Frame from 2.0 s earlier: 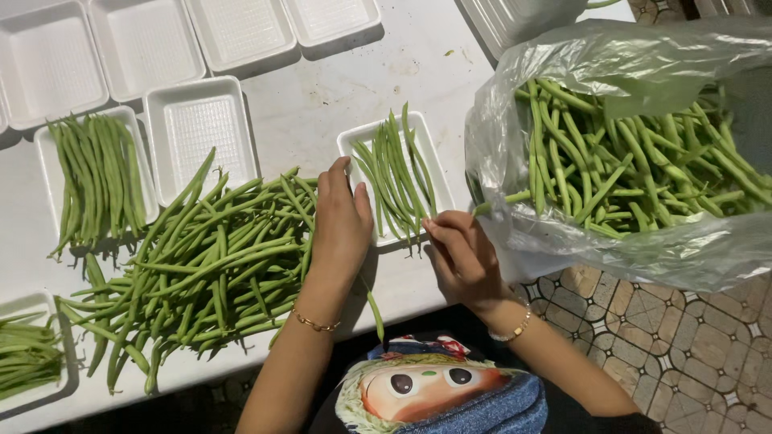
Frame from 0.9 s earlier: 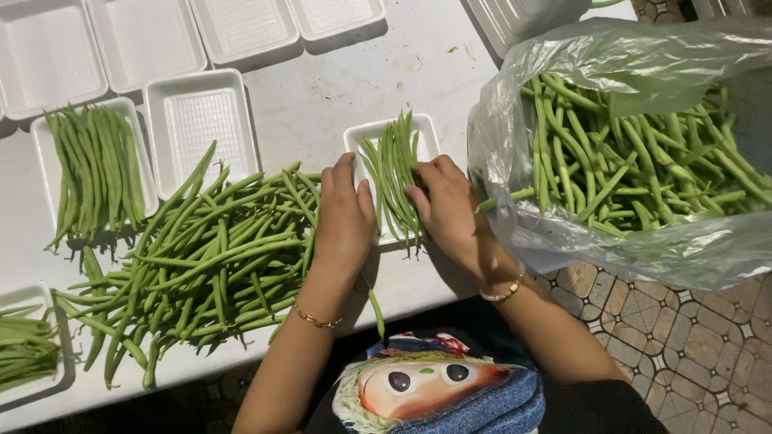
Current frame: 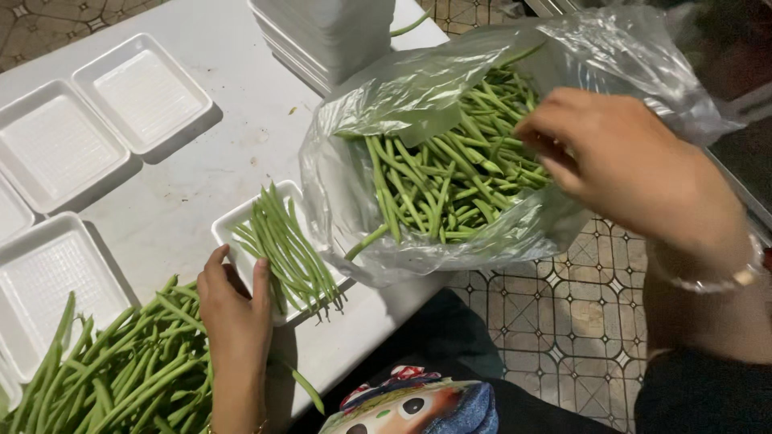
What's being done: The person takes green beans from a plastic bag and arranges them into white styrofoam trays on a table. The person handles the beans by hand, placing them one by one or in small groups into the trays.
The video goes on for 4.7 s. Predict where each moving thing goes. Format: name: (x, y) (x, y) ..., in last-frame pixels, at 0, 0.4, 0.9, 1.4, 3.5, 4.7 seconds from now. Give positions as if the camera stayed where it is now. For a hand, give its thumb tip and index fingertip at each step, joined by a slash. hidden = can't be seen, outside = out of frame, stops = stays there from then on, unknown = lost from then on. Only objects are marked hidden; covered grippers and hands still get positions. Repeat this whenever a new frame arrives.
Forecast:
green bean: hidden hidden (537, 130) (506, 171) hidden hidden
straight green bean: hidden hidden hidden hidden (588, 97) (104, 389)
left hand: (260, 264)/(225, 247) (258, 263)/(227, 248) (259, 263)/(228, 248) (254, 265)/(229, 246) (243, 263)/(224, 246) (260, 259)/(239, 236)
right hand: (541, 157)/(523, 146) (520, 135)/(514, 145) (596, 161)/(587, 136) (564, 221)/(559, 189) (565, 121)/(551, 97) (189, 341)/(187, 297)

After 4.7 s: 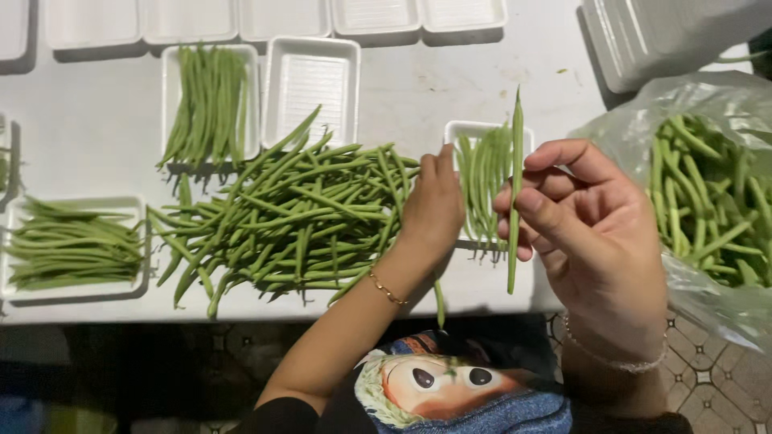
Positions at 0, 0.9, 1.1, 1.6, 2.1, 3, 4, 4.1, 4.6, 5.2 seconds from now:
straight green bean: (516, 190) (149, 230) hidden hidden hidden hidden hidden hidden hidden hidden
curved green bean: hidden hidden hidden hidden hidden outside (482, 194) (488, 190) (490, 205) hidden
right hand: (522, 201)/(527, 166) (396, 281)/(369, 238) (660, 345)/(611, 311) outside outside outside (510, 175)/(503, 169) (518, 169)/(506, 166) (513, 180)/(500, 175) outside/(766, 366)

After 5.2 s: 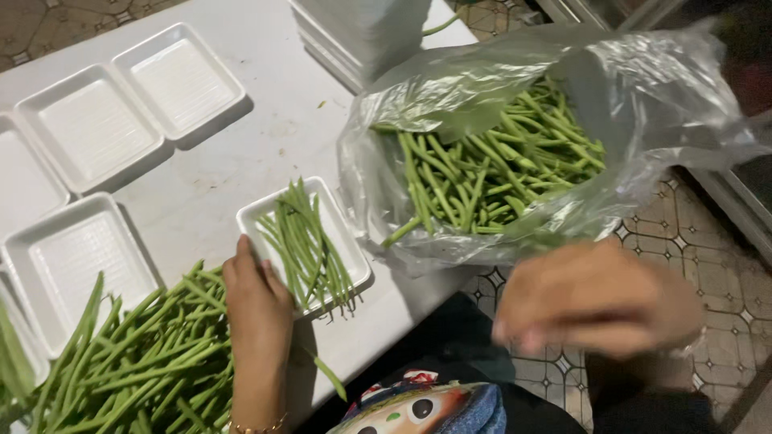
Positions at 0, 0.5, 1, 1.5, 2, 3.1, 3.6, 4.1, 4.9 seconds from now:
green bean: hidden hidden (584, 141) (623, 180) (319, 295) (288, 250) hidden hidden hidden
right hand: (526, 327)/(498, 326) (546, 149)/(532, 153) (634, 160)/(631, 143) (710, 185)/(748, 184) (341, 248)/(327, 217) (270, 216)/(264, 200) (590, 149)/(579, 135) (570, 160)/(532, 143) (652, 115)/(600, 115)

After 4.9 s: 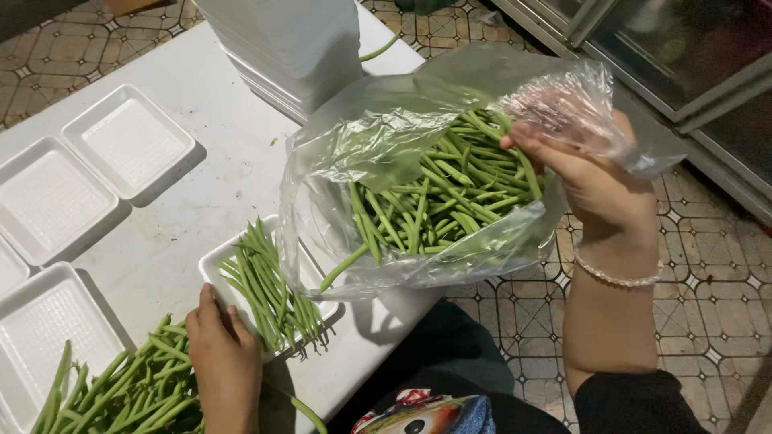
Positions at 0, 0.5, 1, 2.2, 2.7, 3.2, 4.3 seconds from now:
curved green bean: hidden hidden hidden (258, 325) (296, 255) (296, 263) hidden
right hand: (575, 118)/(531, 123) (499, 147)/(498, 165) (494, 177)/(530, 213) (304, 352)/(313, 357) (305, 301)/(318, 296) (341, 392)/(335, 373) (503, 157)/(542, 219)

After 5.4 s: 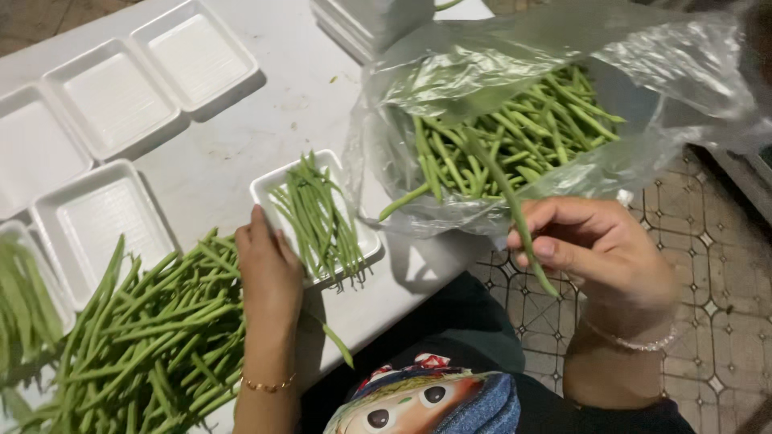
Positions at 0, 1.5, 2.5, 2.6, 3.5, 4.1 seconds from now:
green bean: (513, 207) (297, 218) hidden hidden hidden hidden
curved green bean: hidden hidden hidden hidden (575, 104) (632, 108)
left hand: (279, 231)/(256, 205) (276, 235)/(260, 206) (267, 247)/(251, 210) (265, 245)/(249, 209) (270, 238)/(254, 206) (274, 237)/(255, 207)
right hand: (533, 248)/(515, 242) (290, 217)/(275, 219) (625, 87)/(588, 71) (639, 107)/(607, 61) (595, 129)/(601, 118) (627, 136)/(623, 126)

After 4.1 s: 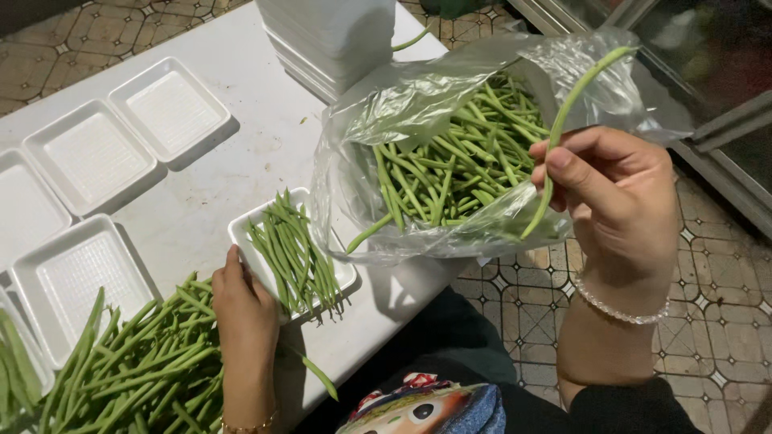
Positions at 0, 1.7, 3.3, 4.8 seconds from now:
curved green bean: (556, 130) (320, 238) stops
green bean: hidden hidden (539, 122) (376, 261)
right hand: (548, 157)/(545, 149) (348, 331)/(336, 318) (548, 140)/(537, 136) (411, 276)/(395, 250)

